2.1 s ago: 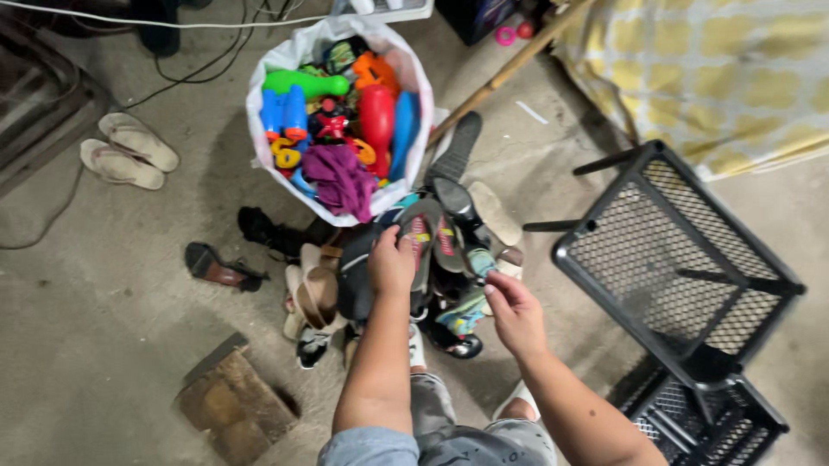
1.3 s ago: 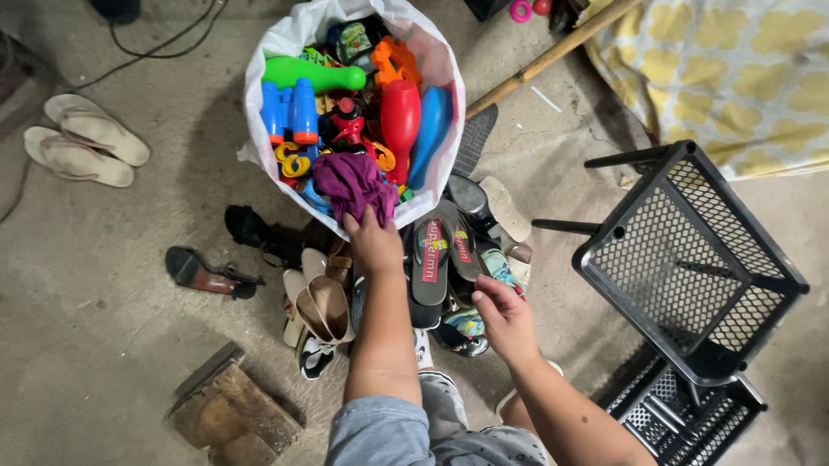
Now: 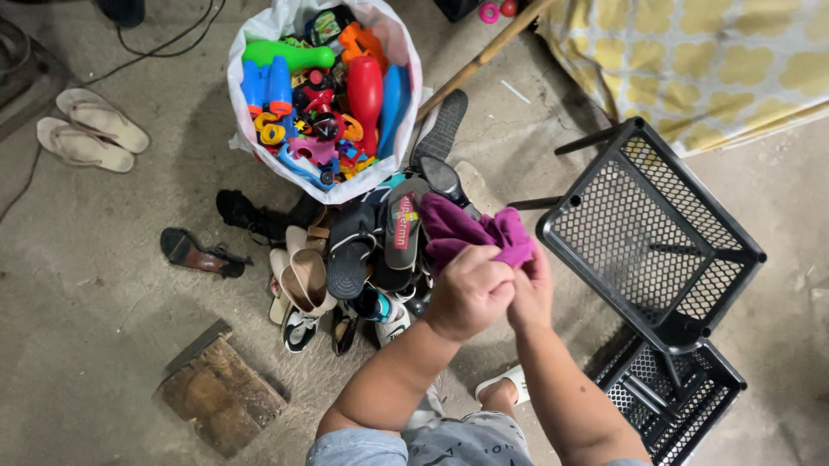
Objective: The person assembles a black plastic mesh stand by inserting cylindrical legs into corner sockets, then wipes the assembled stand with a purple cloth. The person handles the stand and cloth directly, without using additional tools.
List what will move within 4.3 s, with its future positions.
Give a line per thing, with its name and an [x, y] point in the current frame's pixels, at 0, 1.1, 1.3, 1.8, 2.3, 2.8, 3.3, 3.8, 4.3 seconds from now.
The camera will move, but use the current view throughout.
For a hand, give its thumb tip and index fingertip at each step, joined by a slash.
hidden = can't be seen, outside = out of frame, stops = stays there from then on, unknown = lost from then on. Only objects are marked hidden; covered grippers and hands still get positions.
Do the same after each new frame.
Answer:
purple cloth: [474, 233] [749, 412] [801, 452] outside outside [803, 376] [776, 348] [736, 354] [711, 375]
left hand: [508, 276]/[507, 271] [678, 420]/[716, 395] [701, 429]/[735, 406] [769, 447]/[776, 413] [792, 424]/[796, 385] [733, 372]/[727, 349] [719, 345]/[710, 322] [683, 346]/[688, 343] [617, 339]/[624, 335]
right hand: [502, 262]/[519, 234] [709, 383]/[692, 365] [735, 418]/[727, 396] [770, 457]/[752, 420] [758, 414]/[721, 382] [716, 375]/[731, 362] [716, 355]/[741, 346] [679, 355]/[702, 352] [665, 377]/[690, 386]

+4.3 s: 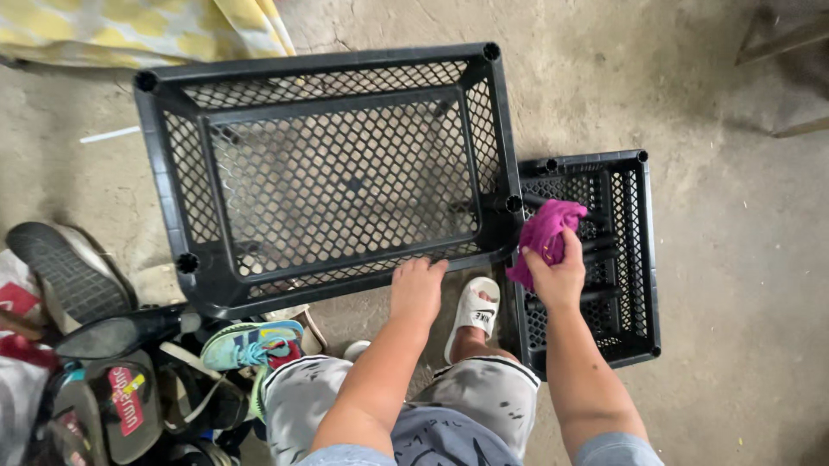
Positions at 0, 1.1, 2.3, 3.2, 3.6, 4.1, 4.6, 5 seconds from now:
purple cloth: [545, 237] [514, 232] [523, 207] [505, 248] [453, 255] [368, 260] [298, 271] [248, 282]
left hand: [438, 280]/[443, 263] [424, 271]/[431, 256] [423, 273]/[430, 256] [421, 274]/[421, 251] [352, 260]/[345, 245] [275, 275]/[264, 265] [235, 287]/[206, 278] [220, 285]/[217, 275]
right hand: [527, 252]/[563, 227] [502, 257]/[516, 235] [508, 229]/[522, 206] [488, 270]/[508, 253] [446, 284]/[455, 260] [374, 293]/[367, 269] [311, 300]/[296, 282] [274, 309]/[243, 294]

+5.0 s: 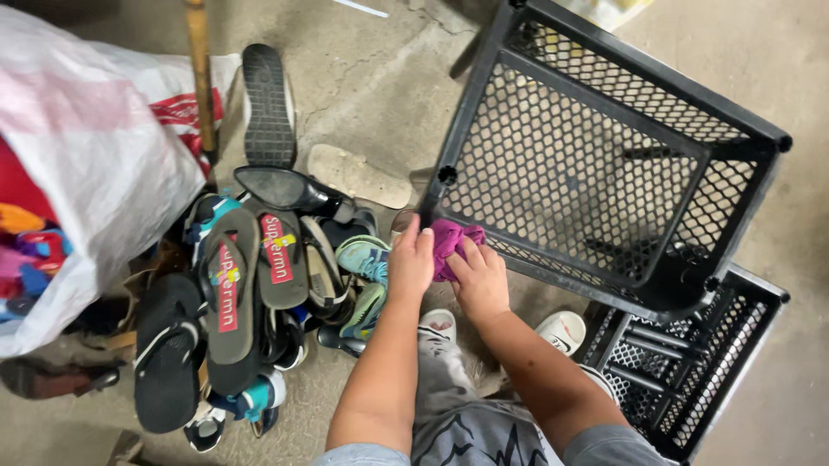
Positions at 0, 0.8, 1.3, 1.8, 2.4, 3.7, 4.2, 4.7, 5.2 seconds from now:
purple cloth: [452, 245] [431, 193] [436, 132] [458, 70] [420, 95] [532, 29] [640, 73] [720, 112] [694, 124]
left hand: [426, 231]/[416, 217] [425, 229]/[409, 211] [432, 181]/[418, 156] [439, 174]/[420, 153] [430, 161]/[424, 143] [462, 150]/[457, 129] [468, 153]/[464, 129] [551, 195]/[558, 170] [608, 196]/[617, 171]
right hand: [453, 280]/[446, 253] [442, 222]/[435, 200] [445, 165]/[445, 134] [465, 96]/[469, 66] [443, 131]/[430, 102] [539, 55]/[542, 36] [640, 92]/[652, 76] [711, 115]/[725, 102] [688, 141]/[709, 124]

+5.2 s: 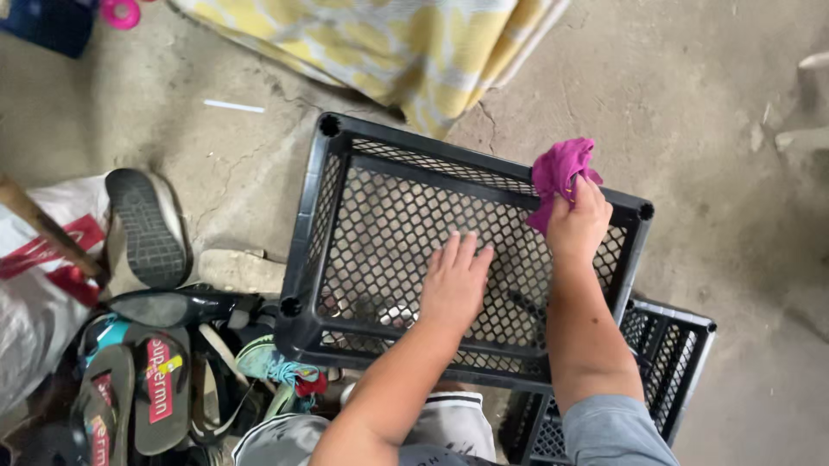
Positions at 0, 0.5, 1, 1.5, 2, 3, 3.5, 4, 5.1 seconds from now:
purple cloth: [561, 176] [636, 217] [630, 278] [614, 342] [587, 376] [546, 374] [526, 371] [459, 355] [549, 356]
left hand: [481, 273]/[486, 246] [511, 284]/[528, 253] [519, 293]/[533, 257] [496, 344]/[512, 304] [455, 368]/[468, 329] [394, 383]/[403, 366] [397, 382]/[408, 367] [394, 382]/[407, 367] [449, 396]/[456, 381]
right hand: [559, 193]/[574, 176] [634, 227]/[641, 220] [625, 288]/[631, 284] [606, 352]/[616, 346] [579, 388]/[596, 382] [541, 397]/[550, 382] [513, 389]/[525, 373] [461, 377]/[465, 358] [552, 378]/[551, 368]

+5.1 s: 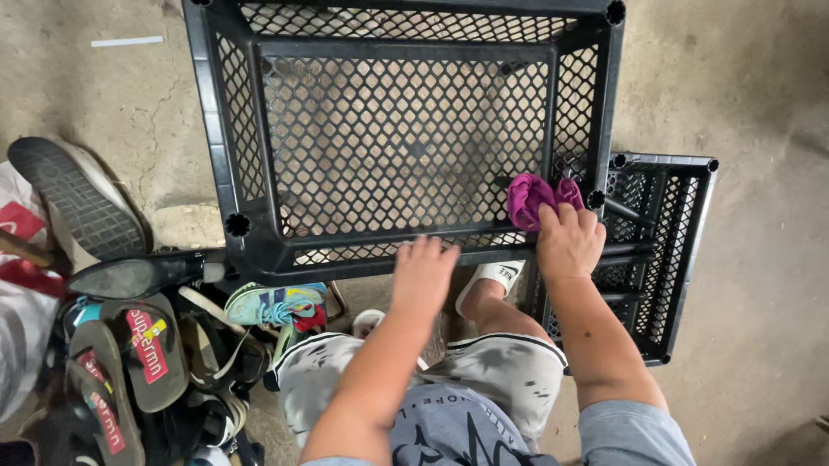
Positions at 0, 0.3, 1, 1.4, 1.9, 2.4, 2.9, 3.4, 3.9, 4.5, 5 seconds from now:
purple cloth: [540, 199] [548, 208] [521, 210] [439, 214] [432, 206] [317, 226] [361, 211] [275, 234] [262, 226] [257, 246] [283, 225]
left hand: [444, 264]/[450, 250] [460, 264]/[466, 251] [457, 267]/[465, 251] [422, 263]/[420, 244] [337, 271]/[320, 249] [341, 270]/[313, 252] [288, 282]/[248, 263] [267, 282]/[209, 256] [255, 284]/[200, 259] [253, 275]/[216, 251] [239, 273]/[192, 259]
right hand: [547, 221]/[545, 211] [555, 229]/[552, 218] [530, 232]/[523, 229] [458, 237]/[445, 227] [450, 227]/[439, 212] [346, 242]/[329, 233] [380, 229]/[367, 221] [305, 254]/[286, 243] [280, 241]/[264, 230] [271, 262]/[263, 260] [294, 226]/[281, 214]

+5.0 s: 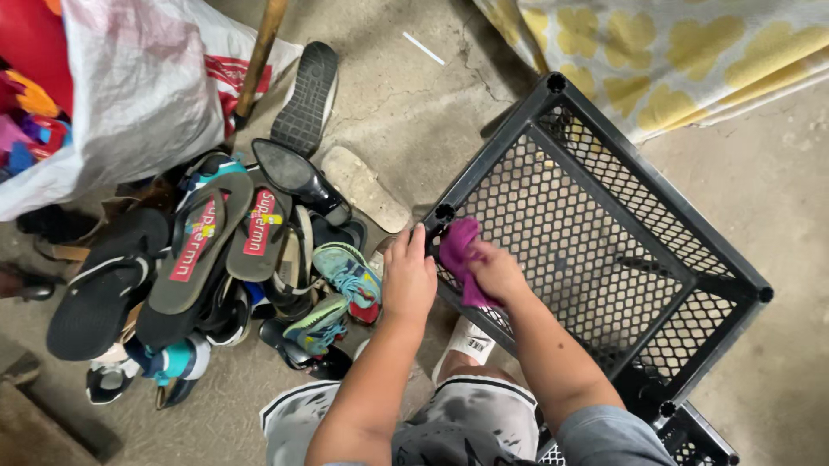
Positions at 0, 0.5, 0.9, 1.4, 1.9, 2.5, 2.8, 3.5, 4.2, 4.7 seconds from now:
purple cloth: [462, 256] [486, 195] [517, 159] [531, 149] [489, 203] [536, 146] [568, 118] [580, 146] [557, 140] [577, 178]
left hand: [432, 260]/[420, 226] [456, 224]/[440, 190] [456, 221]/[443, 193] [461, 220]/[448, 192] [462, 221]/[448, 192] [459, 221]/[448, 191] [458, 222]/[446, 192] [459, 222]/[448, 192] [457, 228]/[447, 198] [481, 224]/[478, 199]
right hand: [470, 263]/[467, 249] [473, 209]/[480, 191] [506, 167]/[521, 146] [525, 149]/[538, 129] [485, 195]/[491, 177] [536, 140]/[547, 125] [547, 135]/[556, 120] [581, 178]/[585, 161] [558, 166]/[557, 144] [583, 198]/[584, 178]

